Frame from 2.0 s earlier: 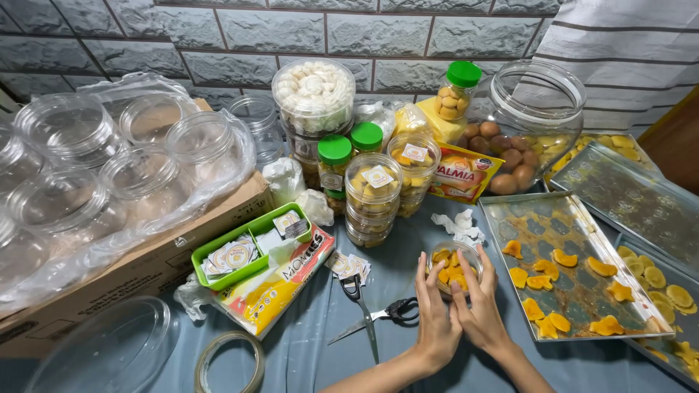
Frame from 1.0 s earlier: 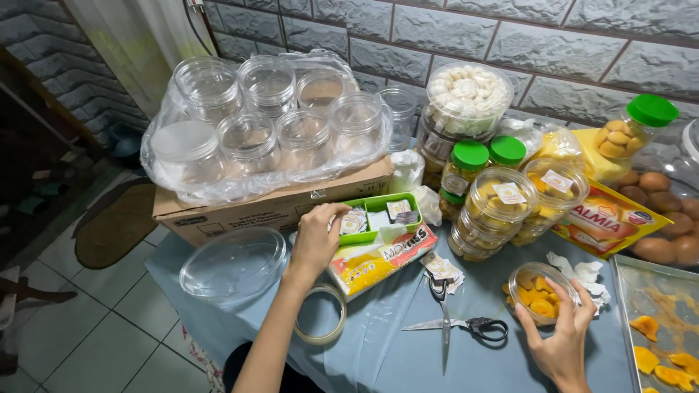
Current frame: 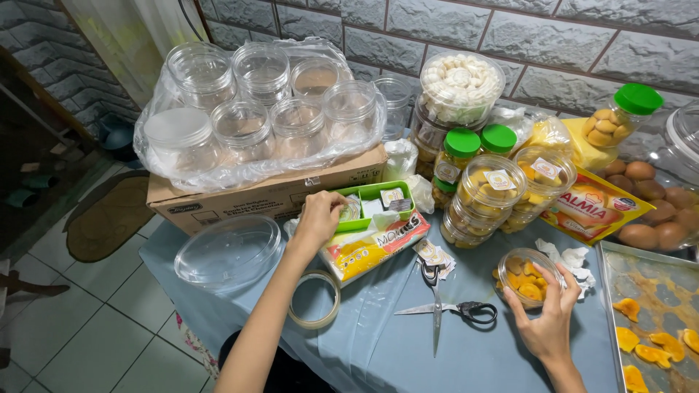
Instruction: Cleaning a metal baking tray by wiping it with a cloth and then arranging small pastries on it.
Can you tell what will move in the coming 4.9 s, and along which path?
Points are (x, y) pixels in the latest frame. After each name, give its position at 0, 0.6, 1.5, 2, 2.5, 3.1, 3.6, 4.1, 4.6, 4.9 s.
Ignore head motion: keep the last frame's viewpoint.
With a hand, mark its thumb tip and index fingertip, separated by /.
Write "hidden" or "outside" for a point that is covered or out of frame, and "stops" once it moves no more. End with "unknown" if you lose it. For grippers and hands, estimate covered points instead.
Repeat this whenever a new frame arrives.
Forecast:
small square paper label: hidden hidden hidden hidden (389, 193) (385, 192) (383, 179) (492, 262) (495, 251) hidden
left hand: (340, 206)/(347, 203) (344, 206)/(344, 197) (352, 211)/(347, 197) (390, 197)/(374, 198) (397, 196)/(387, 186) (391, 187)/(389, 180) (371, 183)/(383, 172) (490, 260)/(501, 253) (495, 255)/(495, 250) (383, 195)/(378, 192)

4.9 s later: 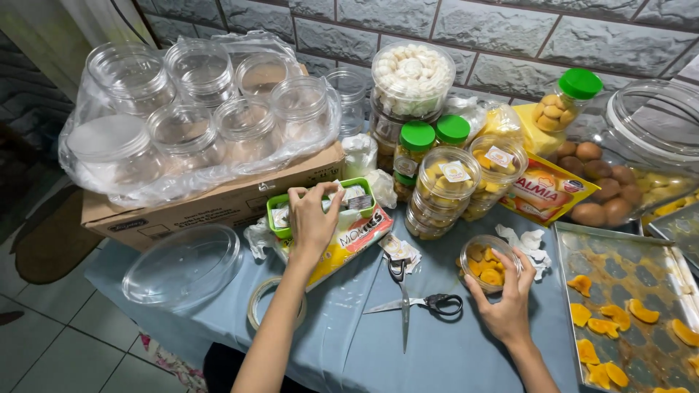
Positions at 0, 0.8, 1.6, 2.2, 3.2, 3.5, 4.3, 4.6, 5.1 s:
black-handled scissors: (412, 301) (412, 301) (412, 301) (412, 301) (409, 305) (407, 306) (345, 214) (318, 202) (313, 197)
small square paper label: hidden hidden (418, 244) (430, 263) hidden hidden (431, 281) stops
left hand: (343, 192)/(338, 189) (400, 251)/(400, 247) (410, 246)/(413, 241) (422, 257)/(422, 240) (258, 184)/(251, 192) (262, 192)/(253, 192) (265, 195)/(255, 195) (270, 197)/(256, 197) (272, 202)/(254, 200)
right hand: (469, 282)/(493, 253) (469, 283)/(493, 255) (480, 282)/(496, 254) (431, 325)/(434, 294) (446, 293)/(403, 274) (439, 289)/(426, 285) (359, 244)/(392, 221) (326, 217)/(352, 211) (322, 213)/(342, 208)

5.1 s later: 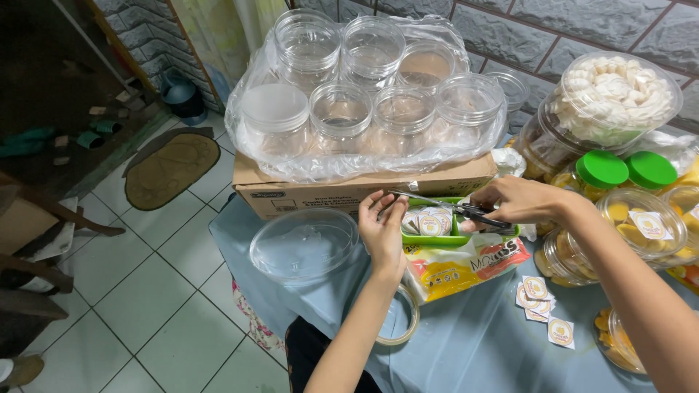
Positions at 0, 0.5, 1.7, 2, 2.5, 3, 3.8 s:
black-handled scissors: (459, 209) (514, 295) (480, 337) stops
small square paper label: (560, 332) (560, 332) (560, 332) (560, 332) (569, 327) (595, 344) (594, 347)
strip of clear tape: (395, 194) (400, 242) (601, 366) (603, 346) stops
left hand: (404, 201)/(382, 193) (393, 257)/(391, 242) (591, 356)/(595, 347) (586, 333)/(589, 329) (562, 330)/(576, 331) (587, 337)/(605, 330) (595, 347)/(609, 336)
right hand: (462, 227)/(475, 225) (526, 343)/(550, 308) (607, 374)/(591, 367) (609, 365)/(608, 370) (623, 369)/(635, 364) (619, 368)/(614, 354) (611, 368)/(609, 348)

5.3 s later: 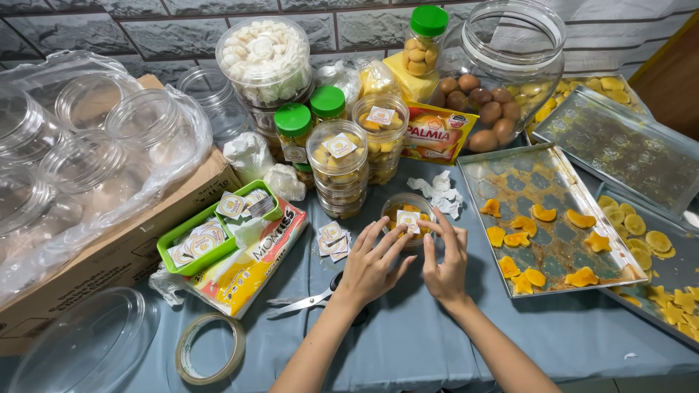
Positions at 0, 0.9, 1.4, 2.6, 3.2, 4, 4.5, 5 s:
small clear tub of orange cookies: (408, 222) (408, 221) (408, 220) (405, 223) (412, 225) (389, 238) (384, 245) (391, 240)
small square paper label: (408, 222) (408, 220) (409, 219) (409, 219) (415, 222) (396, 232) stops
left hand: (412, 257)/(412, 235) (409, 254)/(410, 229) (407, 253)/(410, 230) (353, 244)/(342, 216) (369, 247)/(368, 220) (405, 264)/(371, 208) (398, 262)/(374, 232) (399, 262)/(371, 226)
right hand: (429, 236)/(432, 209) (413, 244)/(426, 197) (404, 243)/(418, 198) (391, 254)/(415, 192) (399, 253)/(430, 195) (384, 200)/(399, 169) (318, 190)/(347, 126) (309, 195)/(371, 137)

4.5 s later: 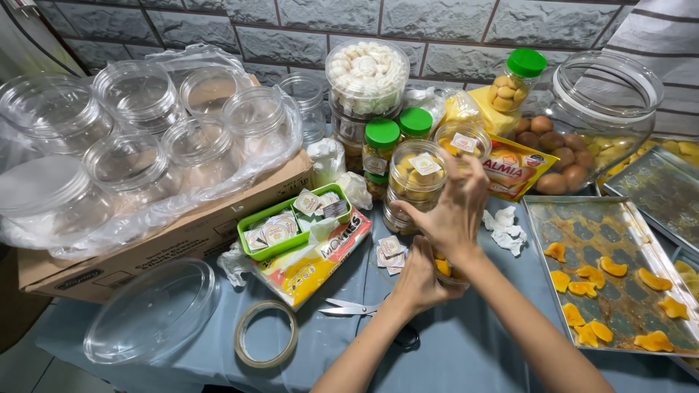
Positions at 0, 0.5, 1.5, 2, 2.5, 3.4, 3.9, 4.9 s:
small clear tub of orange cookies: (448, 267) (458, 263) (441, 250) (406, 207) (409, 216) stops
small square paper label: (459, 258) (460, 259) (444, 247) hidden hidden hidden hidden hidden
labelled clear tub of yellow cookies: (419, 169) (419, 171) (483, 164) (462, 171) (424, 151) (421, 150) (472, 132) (472, 126)
stack of clear cookie tubs: (410, 199) (409, 199) (462, 199) (448, 204) (417, 186) (416, 187) (419, 182) (419, 180)
left hand: (456, 288)/(436, 253) (458, 287)/(434, 247) (459, 271)/(423, 225) (416, 232)/(381, 205) (416, 237)/(405, 224) (427, 246)/(407, 205) (427, 245)/(431, 212) (429, 243)/(421, 209)
right hand: (396, 202)/(443, 147) (383, 206)/(458, 161) (437, 202)/(537, 152) (417, 213)/(508, 161) (390, 201)/(466, 142) (417, 192)/(502, 134) (439, 141)/(510, 87) (433, 219)/(448, 188)

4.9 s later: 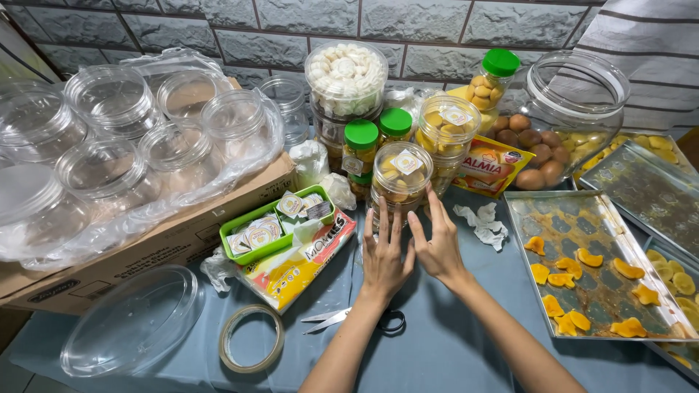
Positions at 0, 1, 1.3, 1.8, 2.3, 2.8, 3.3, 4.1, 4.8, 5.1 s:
stained metal baking tray with orange pastries: (587, 263) (601, 265) (569, 294) (524, 317) (529, 314) (516, 314) (540, 314) stops
metal baking tray with round and star cookies: (674, 295) (674, 295) (674, 295) (674, 295) (674, 295) (674, 295) outside outside (405, 348) (399, 332)
left hand: (412, 240)/(402, 206) (531, 289)/(510, 273) (484, 276)/(496, 281) (415, 298)/(419, 284) (419, 318)/(414, 296) (412, 333)/(412, 288) (537, 320)/(539, 300) (607, 280)/(607, 309) (311, 366)/(305, 369) (319, 370)/(309, 363)
right hand: (414, 215)/(428, 184) (598, 333)/(642, 343) (587, 381)/(626, 386) (598, 351)/(592, 322) (473, 345)/(455, 310) (498, 298)/(491, 272) outside outside (448, 351)/(456, 307) (331, 339)/(354, 292)

